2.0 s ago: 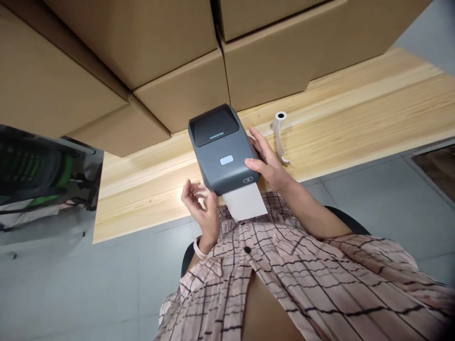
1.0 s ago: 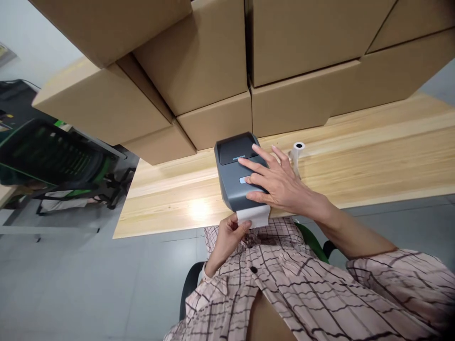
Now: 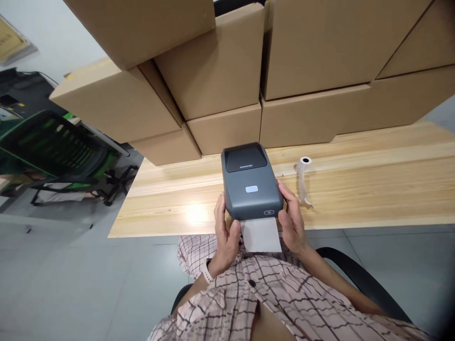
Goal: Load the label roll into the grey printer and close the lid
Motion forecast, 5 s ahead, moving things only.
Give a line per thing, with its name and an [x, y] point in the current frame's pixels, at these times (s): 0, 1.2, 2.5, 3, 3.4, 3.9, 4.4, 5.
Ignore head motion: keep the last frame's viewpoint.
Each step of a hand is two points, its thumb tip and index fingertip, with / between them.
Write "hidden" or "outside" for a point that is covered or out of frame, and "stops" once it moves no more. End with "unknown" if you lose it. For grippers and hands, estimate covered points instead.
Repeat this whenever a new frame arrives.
grey label printer: [250, 183] [249, 167] stops
large white label roll: hidden [245, 175] [279, 154] stops
small white paper roll: [304, 164] [304, 164] [304, 164] [311, 172] [247, 182] stops
left hand: [236, 220]/[224, 196] [231, 182]/[231, 170] [230, 184]/[232, 170] [231, 186]/[230, 166] [232, 185]/[231, 167] [232, 184]/[231, 167] [232, 185]/[231, 166] [235, 182]/[228, 165]
right hand: [280, 212]/[280, 184] [244, 185]/[231, 164] [309, 151]/[302, 139] [306, 177]/[285, 169] [244, 188]/[236, 178] [257, 202]/[242, 195] [253, 218]/[238, 200] [261, 222]/[247, 221]

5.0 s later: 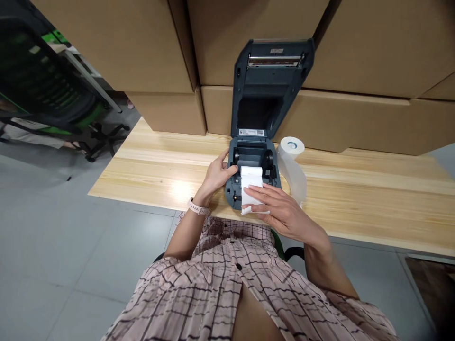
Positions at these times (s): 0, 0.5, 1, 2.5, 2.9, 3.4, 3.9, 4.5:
grey label printer: [252, 157] [252, 157] [252, 158] [256, 170] [255, 172] [256, 170] [256, 170] [257, 160]
left hand: [237, 167]/[233, 148] [240, 164]/[228, 146] [243, 162]/[231, 146] [241, 187]/[226, 159] [247, 221]/[236, 200] [250, 214]/[257, 216] [224, 198]/[220, 173] [241, 159]/[232, 135]
right hand: [256, 213]/[242, 209] [257, 215]/[244, 212] [256, 214]/[244, 211] [268, 188]/[288, 154] [270, 186]/[288, 156] [272, 184]/[277, 162] [262, 198]/[254, 180] [283, 150]/[320, 94]

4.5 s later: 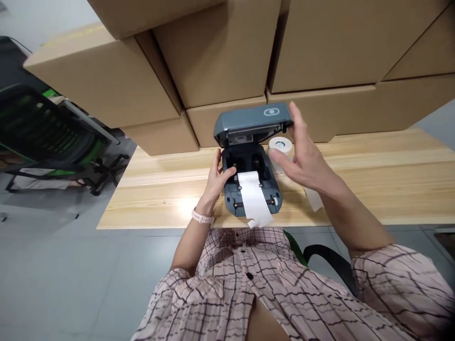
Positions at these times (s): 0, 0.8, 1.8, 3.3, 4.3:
large white label roll: [280, 149] [280, 149] [280, 149] [265, 146] [246, 168]
small white paper roll: [248, 177] [248, 177] hidden hidden [294, 168]
right hand: [270, 154]/[287, 101] [247, 155]/[242, 158] unknown

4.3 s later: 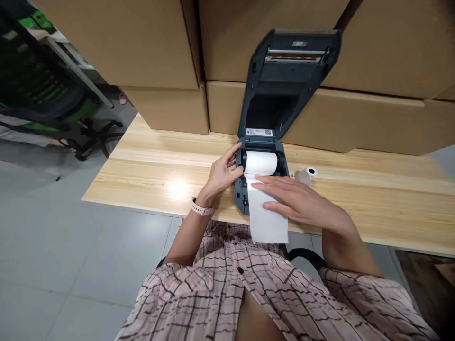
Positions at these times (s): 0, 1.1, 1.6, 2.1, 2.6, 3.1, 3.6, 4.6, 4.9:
grey label printer: [262, 157] [263, 159] [264, 158] [277, 159] [268, 171] [264, 173] stops
left hand: [243, 169]/[243, 143] [245, 167]/[242, 143] [233, 110]/[228, 96] [255, 67]/[270, 73] [253, 194]/[259, 180] [250, 196]/[259, 186] [230, 226]/[230, 214] [226, 208]/[229, 204] [246, 214]/[231, 184]
right hand: [263, 205]/[250, 188] [254, 224]/[252, 199] [257, 229]/[253, 214] [263, 233]/[263, 225] [290, 238]/[307, 236] [288, 179]/[286, 151] [290, 180]/[291, 150] [268, 194]/[262, 189] [291, 208]/[287, 177]

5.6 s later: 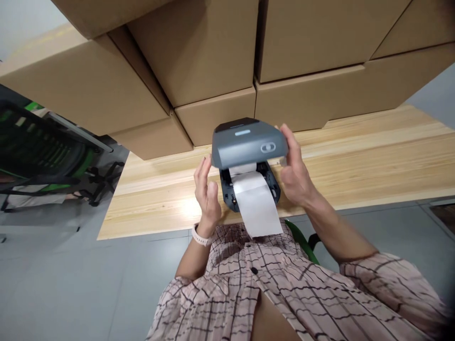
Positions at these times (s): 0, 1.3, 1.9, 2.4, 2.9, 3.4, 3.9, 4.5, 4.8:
grey label printer: [249, 163] [243, 158] [245, 159] [242, 159] stops
large white label roll: [243, 171] [239, 164] [255, 149] [272, 127] [268, 135] stops
small white paper roll: [290, 158] [290, 158] [290, 158] [292, 158] [294, 159] [295, 159] [290, 175] [243, 173] [243, 173]
left hand: [214, 182]/[210, 159] [226, 172]/[224, 162] [226, 173]/[227, 162] [225, 174]/[228, 161] [225, 175]/[228, 161] [225, 175]/[228, 161] stops
right hand: [280, 169]/[280, 125] [240, 173]/[228, 153] [262, 165]/[235, 131] [267, 139]/[264, 103] [281, 138]/[279, 121] [301, 167]/[290, 160] [278, 182]/[260, 166] [243, 182]/[232, 165] [253, 195]/[243, 196]

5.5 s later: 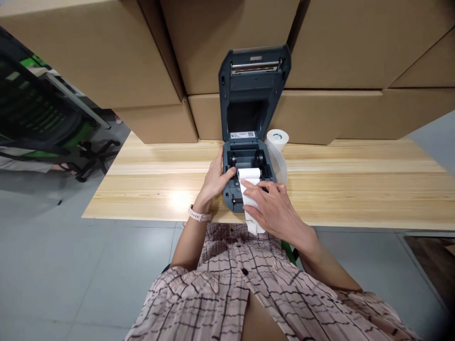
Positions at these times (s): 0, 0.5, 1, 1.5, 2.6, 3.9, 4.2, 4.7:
grey label printer: [247, 159] [246, 159] [247, 159] [248, 159] [249, 158] [250, 170] stops
left hand: [235, 167]/[226, 144] [236, 167]/[227, 144] [236, 168]/[227, 144] [245, 197]/[254, 180] [246, 209]/[254, 208] [228, 200]/[241, 179] [245, 231]/[242, 212] [247, 221]/[253, 220]
right hand: [243, 206]/[240, 191] [243, 208]/[239, 196] [242, 207]/[241, 196] [248, 220]/[241, 213] [291, 35]/[276, 30] [271, 195]/[257, 181] [271, 194]/[255, 182] [267, 196]/[253, 183]

